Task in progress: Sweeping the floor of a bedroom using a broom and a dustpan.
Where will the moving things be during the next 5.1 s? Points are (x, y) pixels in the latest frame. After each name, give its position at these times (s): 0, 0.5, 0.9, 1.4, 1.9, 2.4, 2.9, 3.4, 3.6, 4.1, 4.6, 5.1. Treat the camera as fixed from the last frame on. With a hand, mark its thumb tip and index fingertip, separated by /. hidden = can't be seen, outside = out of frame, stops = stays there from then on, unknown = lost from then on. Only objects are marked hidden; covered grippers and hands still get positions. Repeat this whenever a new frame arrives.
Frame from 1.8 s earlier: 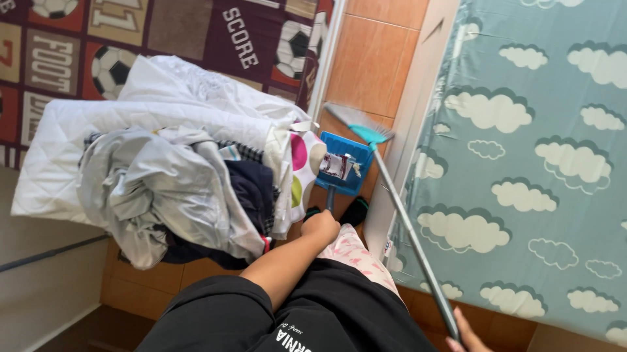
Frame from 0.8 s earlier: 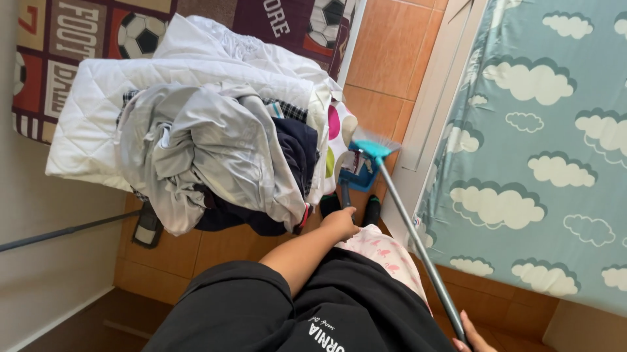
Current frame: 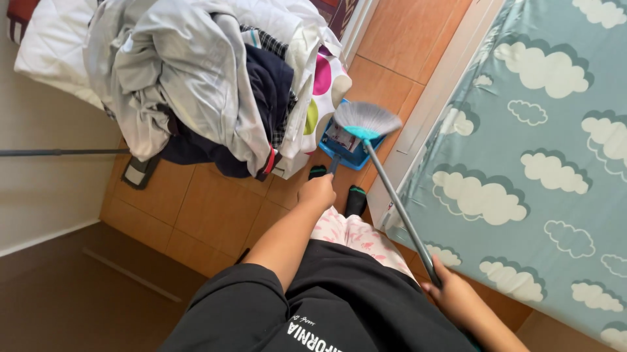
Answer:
broom with grey bristles and teal trim: (391, 191) (428, 169) (373, 210) (420, 188) (387, 198) (392, 231) (401, 214) (315, 278) (313, 264) (286, 271) (187, 239) (256, 224)
blue long-handled dustpan: (345, 149) (330, 170) (305, 188) (294, 197) (309, 215) (305, 226) (275, 255) (267, 258) (266, 259) (251, 271) (231, 274) (256, 250)
left hand: (328, 191)/(331, 177) (310, 216)/(314, 203) (296, 235)/(299, 226) (285, 247)/(287, 239) (299, 263)/(299, 255) (299, 270)/(296, 262) (264, 302)/(266, 294) (262, 309)/(260, 298) (262, 313)/(255, 302) (267, 321)/(260, 315) (264, 320)/(260, 318) (303, 292)/(292, 296)
right hand: (424, 285)/(435, 253) (475, 287)/(489, 254) (427, 302)/(430, 269) (522, 300)/(519, 272) (433, 258)/(435, 228) (498, 322)/(492, 283) (444, 264)/(450, 256) (388, 323)/(388, 298) (416, 325)/(413, 295) (355, 301)/(350, 275) (252, 259)/(245, 228) (327, 221)/(308, 201)

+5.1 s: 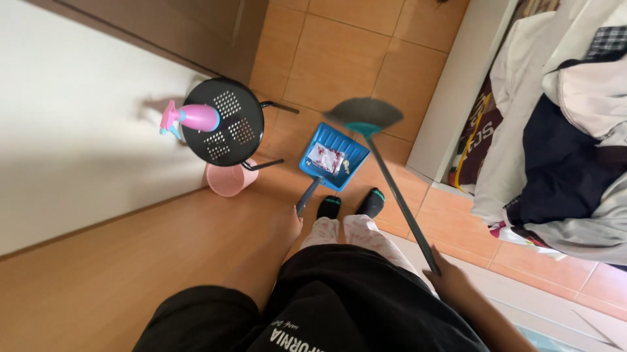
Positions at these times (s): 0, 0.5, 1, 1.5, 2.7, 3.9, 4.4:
broom with grey bristles and teal trim: (390, 181) (430, 131) (386, 202) (417, 168) (387, 190) (323, 215) (282, 209)
blue long-handled dustpan: (332, 159) (331, 159) (329, 159) (328, 158) (323, 168) (300, 216) (294, 228)
left hand: (302, 218)/(294, 207) (298, 214)/(293, 205) (300, 209)/(295, 203) (302, 212)/(294, 201) (306, 218)/(305, 223) (315, 264)/(317, 265) (306, 278)/(308, 280)
right hand: (426, 273)/(436, 245) (444, 213)/(458, 189) (432, 294)/(438, 271) (432, 258)/(444, 239) (446, 276)/(446, 253) (388, 281)/(389, 246) (328, 234)/(315, 211)

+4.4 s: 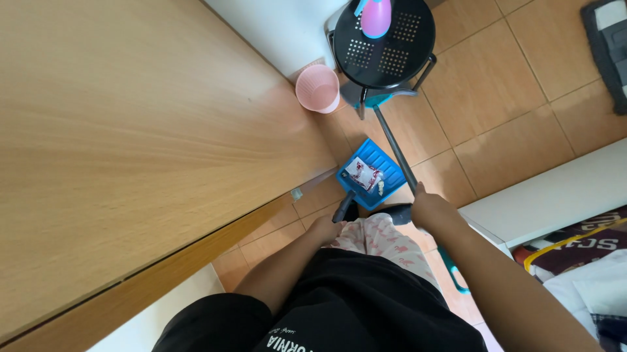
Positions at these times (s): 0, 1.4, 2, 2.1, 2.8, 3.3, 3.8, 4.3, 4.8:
broom with grey bristles and teal trim: (398, 154) (459, 178) (468, 184) (459, 178) (434, 207) (457, 188) (464, 214) (557, 166) (622, 141)
blue long-handled dustpan: (369, 177) (369, 193) (393, 206) (391, 209) (372, 231) (371, 225) (376, 214) (431, 174) (528, 89)
left hand: (344, 224)/(341, 227) (342, 227)/(342, 229) (376, 260)/(375, 263) (378, 264)/(377, 267) (379, 263)/(382, 273) (383, 271)/(387, 283) (380, 273)/(381, 276) (401, 215)/(395, 219) (472, 110)/(455, 111)
right hand: (425, 207)/(424, 180) (517, 285)/(523, 253) (577, 269)/(561, 241) (561, 254)/(546, 239) (509, 276)/(494, 252) (576, 281)/(556, 245) outside/(606, 270) outside outside

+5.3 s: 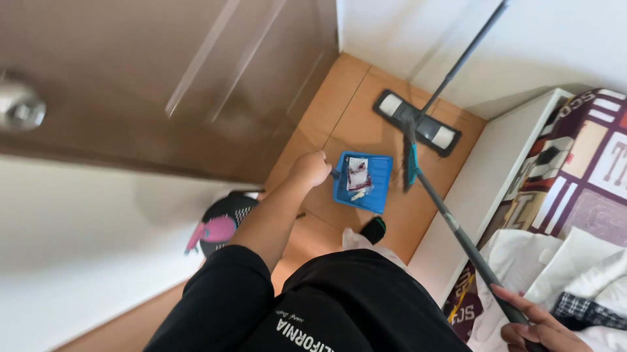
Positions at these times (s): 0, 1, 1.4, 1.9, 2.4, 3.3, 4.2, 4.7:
broom with grey bristles and teal trim: (449, 218) (425, 139) (425, 118) (421, 101) (411, 49) (391, 35) stops
blue long-handled dustpan: (361, 181) (370, 115) (370, 114) (357, 112) (353, 108) (341, 112) stops
left hand: (328, 167)/(323, 163) (397, 35)/(399, 40) (390, 20)/(391, 25) (380, 11)/(379, 16) (370, 15)/outside (339, 110)/(339, 109) (438, 238)/(445, 234) (424, 281)/(419, 274)
right hand: (516, 325)/(495, 297) outside outside outside outside (384, 166)/(393, 170) (320, 300)/(315, 304) (324, 286)/(318, 288)

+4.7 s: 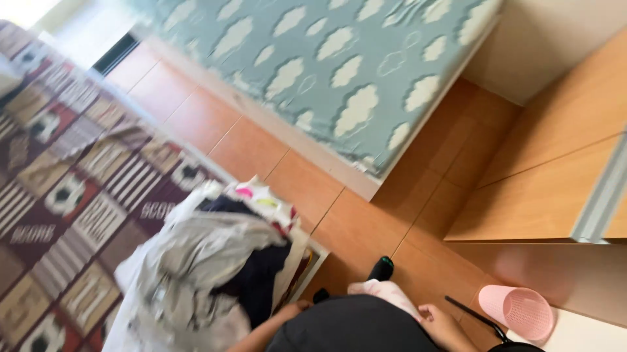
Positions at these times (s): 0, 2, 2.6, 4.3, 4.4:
left hand: (315, 310)/(317, 309) (417, 185)/(416, 183) (444, 269)/(441, 264) outside outside/(351, 348)
right hand: (417, 317)/(421, 309) (398, 330)/(401, 328) outside unknown

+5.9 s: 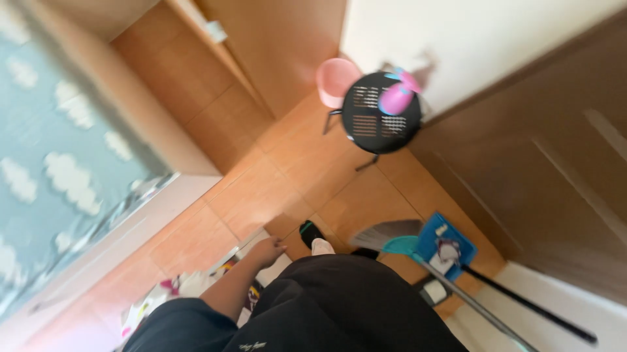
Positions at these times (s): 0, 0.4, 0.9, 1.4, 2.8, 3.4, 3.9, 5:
broom with grey bristles and teal trim: (403, 208) (303, 154) (219, 108) (132, 53) (89, 15) outside (129, 14) hidden
left hand: (286, 247)/(280, 240) (260, 267)/(255, 261) (247, 255)/(243, 256) (206, 237)/(206, 241) (109, 127)/(119, 135) (104, 157)/(112, 164) (102, 151)/(111, 159) (97, 137)/(106, 143)

